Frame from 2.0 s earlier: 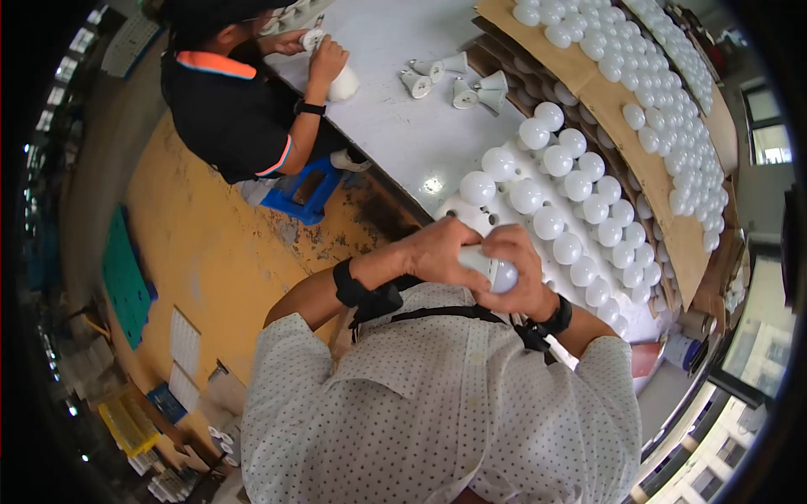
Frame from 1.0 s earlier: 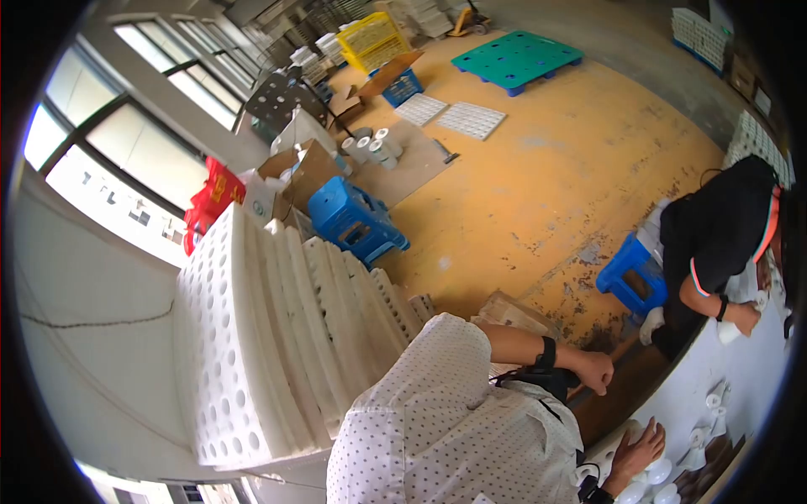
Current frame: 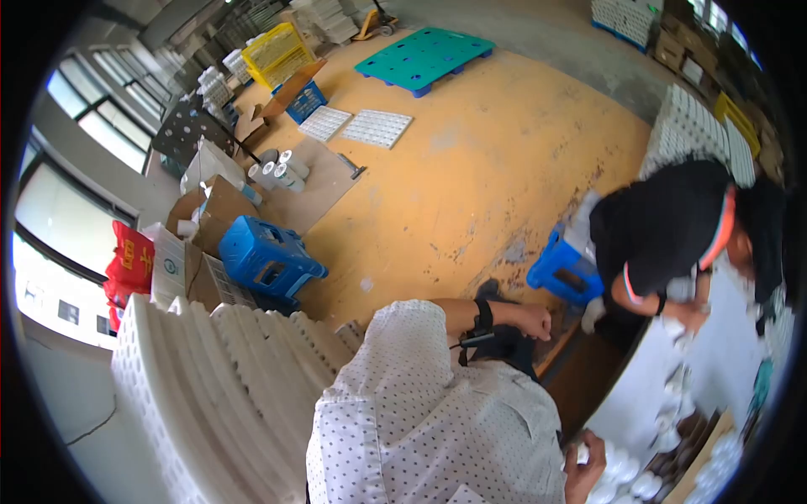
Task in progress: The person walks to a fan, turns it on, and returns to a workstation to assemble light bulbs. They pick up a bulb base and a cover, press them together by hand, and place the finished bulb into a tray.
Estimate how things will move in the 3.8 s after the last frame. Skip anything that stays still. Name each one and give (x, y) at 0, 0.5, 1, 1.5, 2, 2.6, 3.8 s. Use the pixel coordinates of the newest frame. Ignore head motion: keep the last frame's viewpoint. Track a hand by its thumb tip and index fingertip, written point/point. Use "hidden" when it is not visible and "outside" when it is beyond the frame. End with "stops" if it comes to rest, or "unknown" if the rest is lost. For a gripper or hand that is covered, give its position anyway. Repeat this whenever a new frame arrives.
left hand: (548, 338)/(541, 336) (462, 208)/(461, 214) (354, 158)/(357, 163) (300, 164)/(304, 170) (251, 152)/(253, 157) (262, 116)/(264, 120) (264, 104)/(268, 106)
right hand: (574, 447)/(586, 432) (535, 181)/(524, 166) (384, 100)/(372, 91) (303, 68)/(303, 65) (252, 62)/(251, 60) (211, 118)/(209, 120) (206, 128)/(205, 129)

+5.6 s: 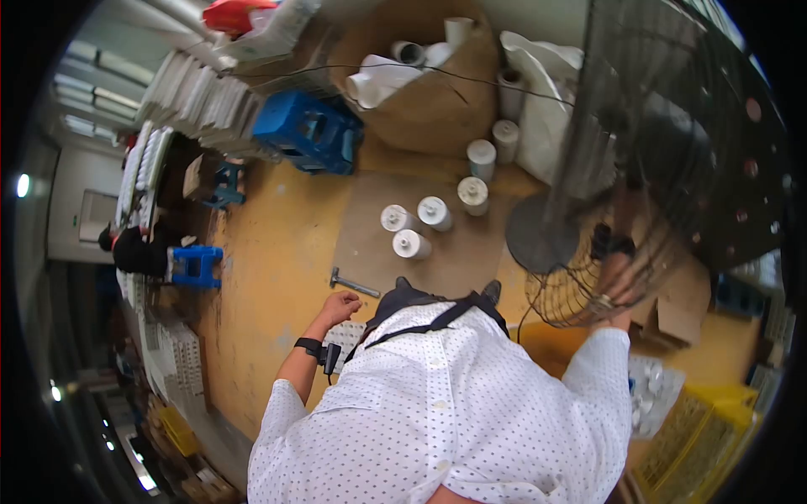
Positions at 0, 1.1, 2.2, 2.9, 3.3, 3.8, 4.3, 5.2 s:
white conical bulb base: hidden hidden (145, 224) (145, 224) (145, 224) (148, 226) (151, 218) (142, 160)
left hand: (360, 303)/(358, 302) (255, 255)/(259, 257) (170, 220)/(172, 221) (155, 199)/(157, 199) (146, 208)/(144, 208) (146, 229)/(145, 227) (151, 218)/(148, 219) (141, 157)/(144, 159)
right hand: (619, 133)/(622, 133) (335, 170)/(337, 166) (193, 168)/(194, 168) (164, 155)/(161, 153) (151, 139)/(150, 138) (134, 152)/(134, 153) (140, 167)/(138, 165) (142, 152)/(140, 157)

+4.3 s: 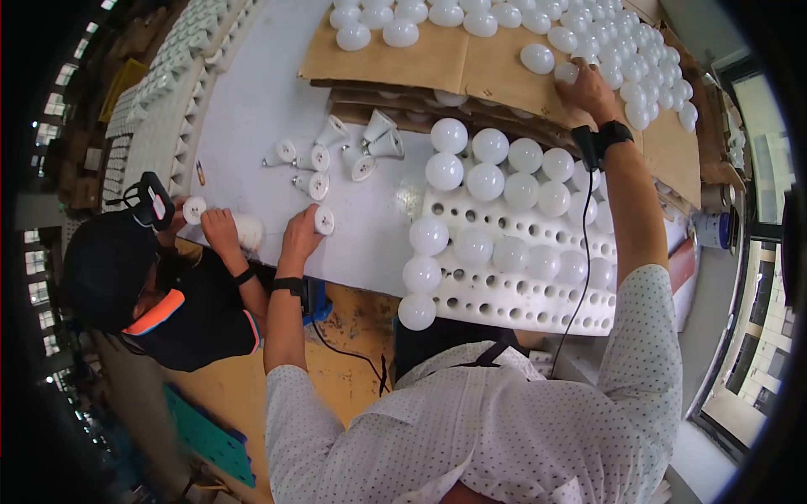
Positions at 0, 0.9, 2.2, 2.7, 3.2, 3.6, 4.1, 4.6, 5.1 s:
white conical bulb base: (323, 220) (541, 357) (505, 367) (508, 377) hidden hidden hidden hidden hidden
white dome bulb cover: (567, 73) (585, 342) (530, 370) (535, 377) (472, 305) (465, 291) stops
white conical bulb base: hidden hidden (294, 232) (294, 232) (294, 232) (287, 208) (306, 221) (298, 315) (509, 363)
white dome bulb cover: (537, 58) (537, 58) (537, 58) (537, 58) (537, 58) (537, 58) (537, 58) (540, 60) (588, 304)
left hand: (323, 232)/(317, 207) (553, 383)/(546, 351) (516, 391)/(507, 364) (526, 392)/(515, 374) (363, 314)/(361, 302) (286, 221)/(277, 204) (301, 232)/(298, 211) (324, 317)/(309, 296) (508, 370)/(510, 326)
right hand: (560, 82)/(574, 60) (577, 367)/(579, 315) (517, 377)/(513, 355) (514, 385)/(517, 373) (478, 316)/(460, 299) (477, 316)/(462, 297) (568, 109)/(570, 83) (530, 73)/(546, 41) (576, 341)/(583, 271)

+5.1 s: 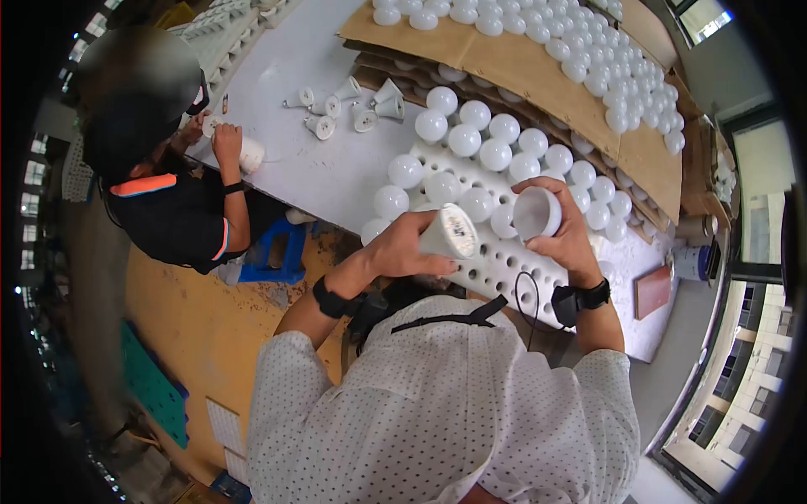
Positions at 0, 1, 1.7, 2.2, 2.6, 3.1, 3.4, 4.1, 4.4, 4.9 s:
white conical bulb base: (449, 234) (457, 280) (457, 292) (462, 286) (461, 291) (461, 289) (483, 232) hidden hidden hidden
white dome bulb cover: (536, 214) (486, 275) (486, 290) (489, 286) (486, 291) (486, 289) (519, 227) (461, 233) stops
white conical bulb base: (322, 127) (322, 127) (322, 127) (322, 127) (322, 127) (322, 127) (322, 127) (322, 127) (310, 156) (320, 177)
left hand: (452, 269)/(460, 232) (462, 304)/(460, 279) (479, 298)/(464, 285) (480, 305)/(479, 266) (475, 309)/(475, 273) (477, 303)/(464, 278) (411, 224)/(418, 213) (292, 154)/(296, 129) (294, 168)/(302, 151) (317, 197)/(311, 180)
right hand: (523, 247)/(531, 182) (469, 309)/(470, 248) (466, 305)/(463, 267) (468, 302)/(467, 264) (465, 306)/(466, 271) (467, 298)/(466, 273) (497, 244)/(507, 206) (494, 231)/(493, 194) (608, 131)/(623, 116) (601, 126)/(622, 117)

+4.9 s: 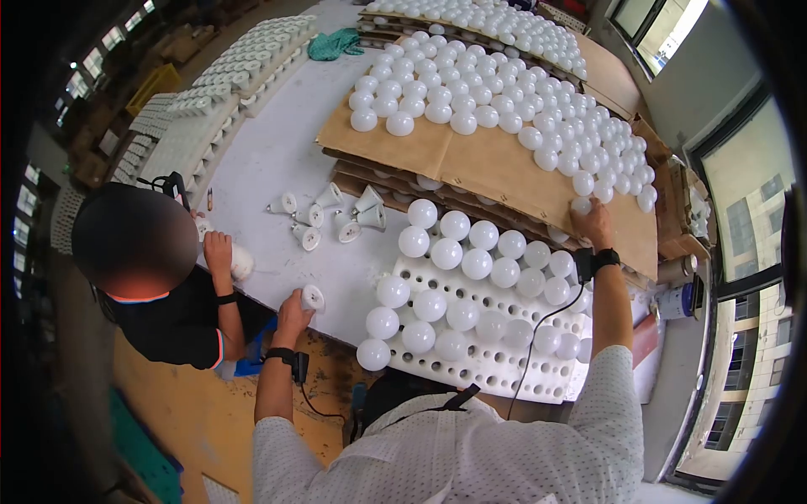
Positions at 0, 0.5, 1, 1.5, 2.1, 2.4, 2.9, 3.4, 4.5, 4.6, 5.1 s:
white conical bulb base: (311, 297) (395, 350) (453, 388) (445, 392) (454, 413) (458, 420) (462, 421) (427, 389) hidden hidden hidden
white dome bulb cover: (581, 205) (542, 316) (490, 378) (472, 387) (478, 404) (486, 408) (487, 407) (448, 385) (412, 368) stops
white conical bulb base: hidden hidden (299, 300) (299, 300) (299, 300) (299, 300) (299, 300) (299, 300) (301, 277) (293, 286) (280, 382)
left hand: (309, 309)/(302, 292) (395, 365)/(406, 333) (459, 402)/(458, 384) (455, 404)/(449, 390) (472, 402)/(471, 388) (478, 395)/(482, 395) (479, 400)/(484, 392) (390, 369)/(389, 353) (299, 291)/(295, 274) (300, 301)/(287, 283) (289, 397)/(275, 387)
right hand: (575, 211)/(594, 196) (548, 332)/(536, 282) (480, 407)/(477, 352) (466, 409)/(454, 365) (464, 413)/(455, 389) (469, 412)/(470, 389) (470, 416)/(465, 395) (450, 396)/(436, 379) (542, 167)/(554, 139) (549, 146)/(566, 127) (550, 120)/(562, 110)

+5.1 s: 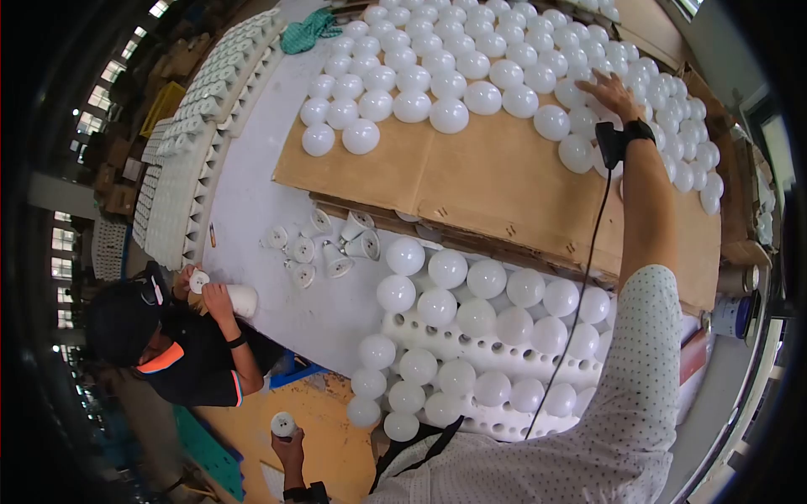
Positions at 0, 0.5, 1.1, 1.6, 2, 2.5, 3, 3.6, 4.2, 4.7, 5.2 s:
white conical bulb base: (284, 426) (280, 411) (324, 453) (356, 481) (353, 482) (362, 481) (357, 501) (359, 501) (427, 476) hidden hidden
white dome bulb cover: hidden (599, 220) (592, 351) (424, 459) (413, 461) (417, 461) (420, 479) (421, 477) (489, 446) (479, 413) (479, 413)
white conical bulb base: (303, 275) (303, 275) (303, 275) (303, 275) (303, 275) (303, 275) (303, 275) (303, 275) (303, 275) (303, 275) (303, 315)
white dome bulb cover: (576, 154) (553, 219) stops
left hand: (300, 431)/(287, 422) (293, 415)/(280, 405) (349, 460)/(353, 433) (383, 482)/(399, 455) (380, 481)/(387, 460) (385, 480)/(394, 453) (392, 494)/(402, 467) (403, 477)/(410, 471) (326, 420)/(336, 405) (275, 311)/(269, 290) (299, 324)/(291, 309)
right hand: (580, 86)/(595, 68) (594, 162)/(602, 126) (573, 397)/(598, 327) (402, 488)/(405, 449) (397, 484)/(383, 449) (402, 475)/(384, 452) (399, 485)/(376, 479) (400, 480)/(376, 479) (466, 459)/(470, 450) (463, 439)/(452, 422) (548, 287)/(571, 245)

